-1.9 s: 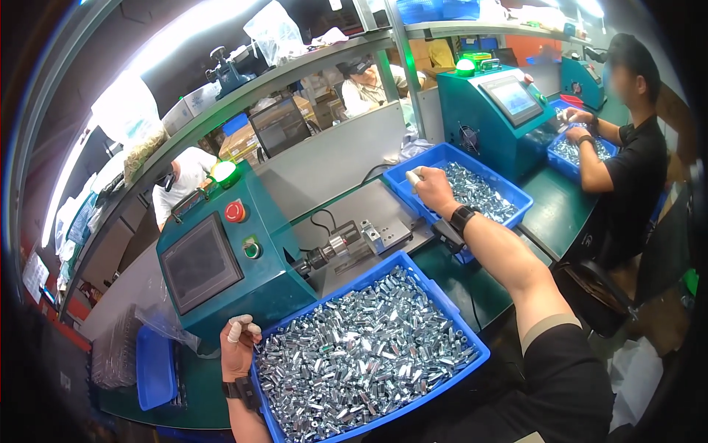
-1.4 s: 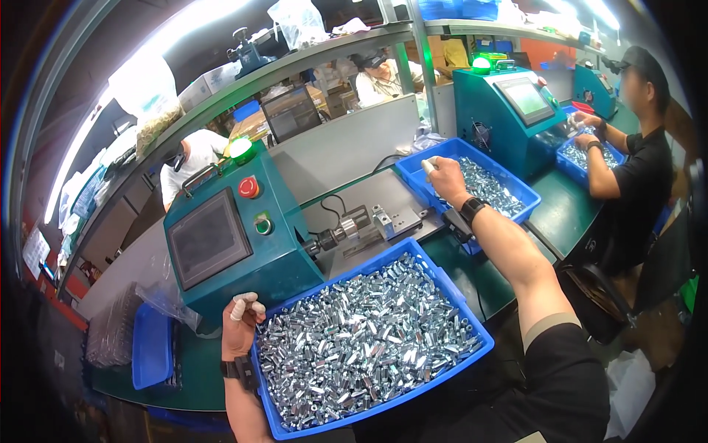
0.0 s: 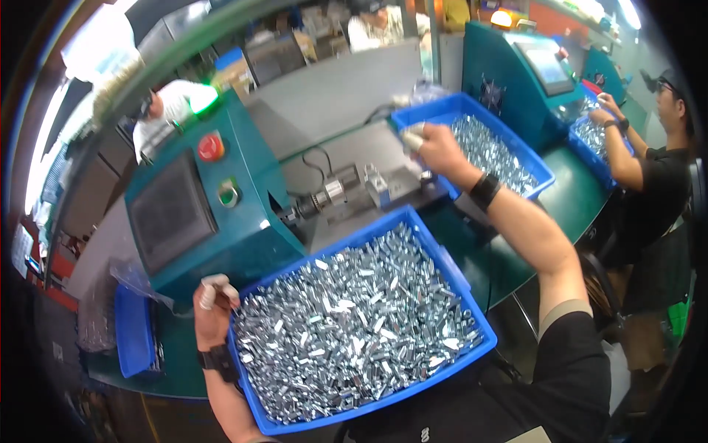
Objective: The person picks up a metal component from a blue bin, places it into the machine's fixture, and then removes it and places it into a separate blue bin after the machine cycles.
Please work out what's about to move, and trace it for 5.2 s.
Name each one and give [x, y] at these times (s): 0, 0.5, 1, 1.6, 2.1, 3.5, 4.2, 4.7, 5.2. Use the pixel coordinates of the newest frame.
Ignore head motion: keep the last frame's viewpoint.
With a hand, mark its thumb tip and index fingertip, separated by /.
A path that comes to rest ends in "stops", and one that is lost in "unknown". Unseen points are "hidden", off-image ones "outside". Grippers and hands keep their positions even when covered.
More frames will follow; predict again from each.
sliding metal fixture block: [382, 186] [378, 191] [360, 196] [352, 201] [351, 200] [382, 190] stops
small silver hex metal component: [373, 177] [373, 181] [356, 187] [347, 193] [347, 192] [445, 150] hidden hidden hidden
small silver hex metal component: hidden hidden hidden hidden hidden hidden hidden [376, 256] [375, 174]
left hand: [207, 285]/[224, 280] [207, 291]/[223, 289] [204, 296]/[219, 294] [201, 296]/[217, 295] [202, 295]/[218, 293] [221, 277]/[239, 272] [210, 283]/[229, 284] [212, 299]/[231, 295] [210, 297]/[227, 295]
right hand: [407, 143]/[406, 144] [393, 194]/[385, 178] [384, 203]/[367, 191] [381, 205]/[362, 195] [379, 202]/[363, 196] [446, 150]/[448, 135] [379, 266]/[370, 257] [392, 257]/[385, 250] [383, 176]/[382, 172]

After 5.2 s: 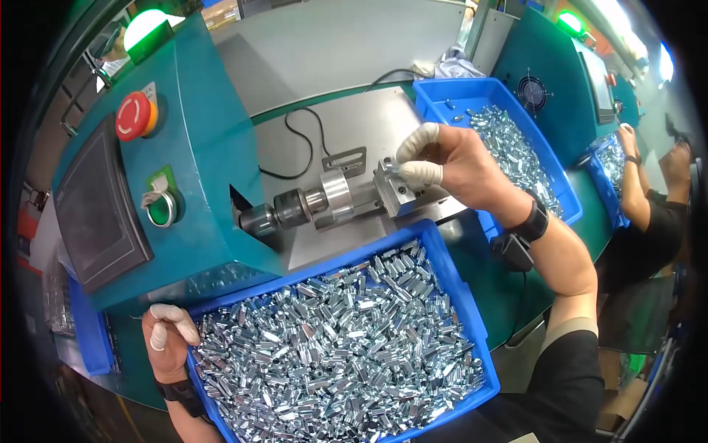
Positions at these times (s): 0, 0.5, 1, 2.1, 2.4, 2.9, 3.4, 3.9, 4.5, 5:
sliding metal fixture block: [395, 189] [395, 189] [395, 189] [392, 195] [390, 192] [392, 189] [390, 194] [389, 188] [374, 195] [357, 199]
small silver hex metal component: [395, 166] [391, 170] [387, 169] [387, 178] [386, 177] [388, 173] [387, 179] [384, 172] [370, 180] [352, 186]
left hand: [157, 326]/[178, 315] [158, 331]/[177, 316] [161, 333]/[179, 315] [163, 329]/[185, 312] [162, 325]/[183, 311] [168, 316]/[192, 310] [172, 328]/[197, 315] [162, 327]/[184, 314] stops
right hand: [407, 173]/[405, 164] [406, 178]/[403, 166] [409, 180]/[397, 165] [411, 204]/[401, 178] [410, 203]/[399, 180] [412, 199]/[401, 174] [413, 209]/[402, 181] [411, 199]/[400, 171] [396, 212]/[380, 187] [378, 215]/[366, 189]

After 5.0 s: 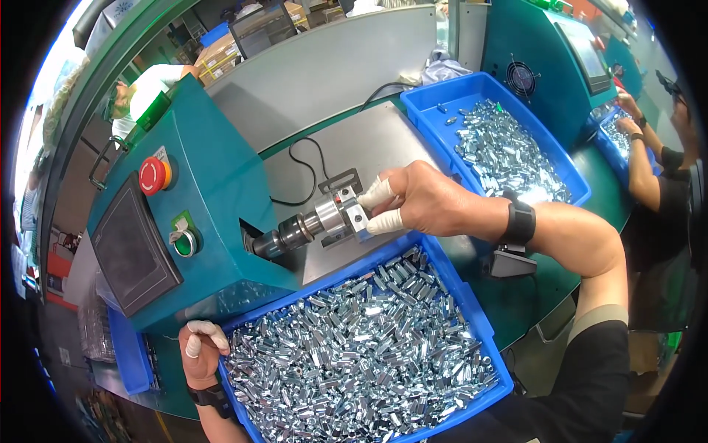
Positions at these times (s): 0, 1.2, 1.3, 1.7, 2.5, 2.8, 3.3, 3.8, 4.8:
sliding metal fixture block: [355, 215] [374, 208] [373, 207] [368, 209] [355, 215] [356, 215] [354, 214] [385, 203] [392, 201]
small silver hex metal component: [348, 204] [368, 195] [368, 194] [362, 196] [349, 203] [350, 203] [349, 202] [374, 183] hidden
right hand: [374, 227]/[362, 204] [393, 187]/[380, 173] [393, 187]/[380, 173] [400, 195]/[377, 168] [405, 218]/[365, 169] [407, 220]/[366, 173] [404, 218]/[365, 174] [376, 189]/[374, 163] [477, 190]/[471, 159]

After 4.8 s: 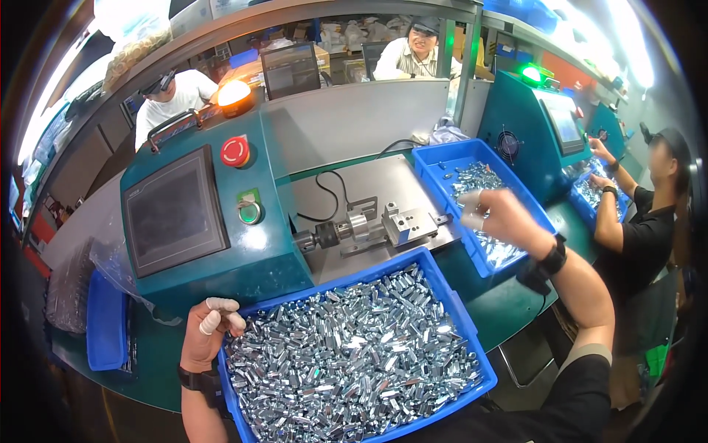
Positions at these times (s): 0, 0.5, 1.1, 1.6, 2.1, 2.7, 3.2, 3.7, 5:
right hand: [468, 224]/[466, 202] [441, 348]/[411, 314] [437, 338]/[417, 320] [437, 369]/[401, 351] [440, 373]/[405, 356] [396, 382]/[354, 362] [390, 405]/[335, 393] [376, 409]/[329, 398] [415, 315]/[400, 311]

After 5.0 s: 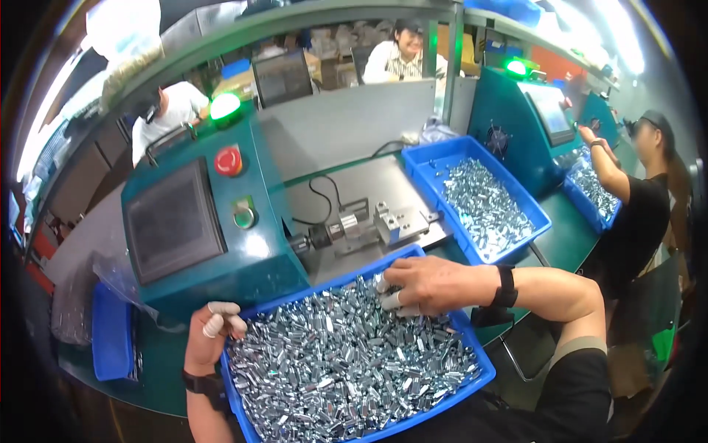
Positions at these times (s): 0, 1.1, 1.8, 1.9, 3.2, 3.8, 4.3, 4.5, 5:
small silver hex metal component: [382, 291] [404, 182] [393, 195] [392, 196] [385, 210] stops
right hand: [407, 308]/[391, 304] [411, 186]/[400, 183] [400, 192]/[394, 190] [399, 193]/[394, 190] [392, 210]/[391, 205] [399, 220]/[393, 203] [399, 227]/[395, 214] [400, 223]/[394, 212] [414, 172]/[412, 180]

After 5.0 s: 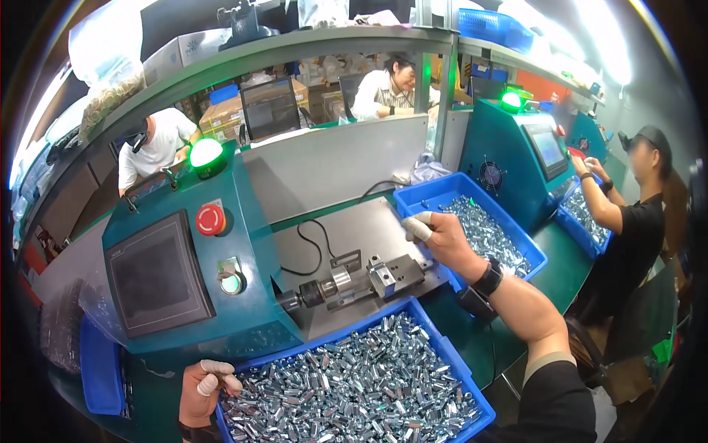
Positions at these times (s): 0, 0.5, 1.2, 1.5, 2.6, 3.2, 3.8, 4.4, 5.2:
right hand: [409, 223]/[406, 230] [409, 231]/[404, 236] [410, 231]/[406, 237] [410, 231]/[406, 235] [414, 229]/[408, 233] [415, 228]/[410, 233] [418, 225]/[415, 232] [416, 231]/[415, 237] [388, 282]/[383, 264]

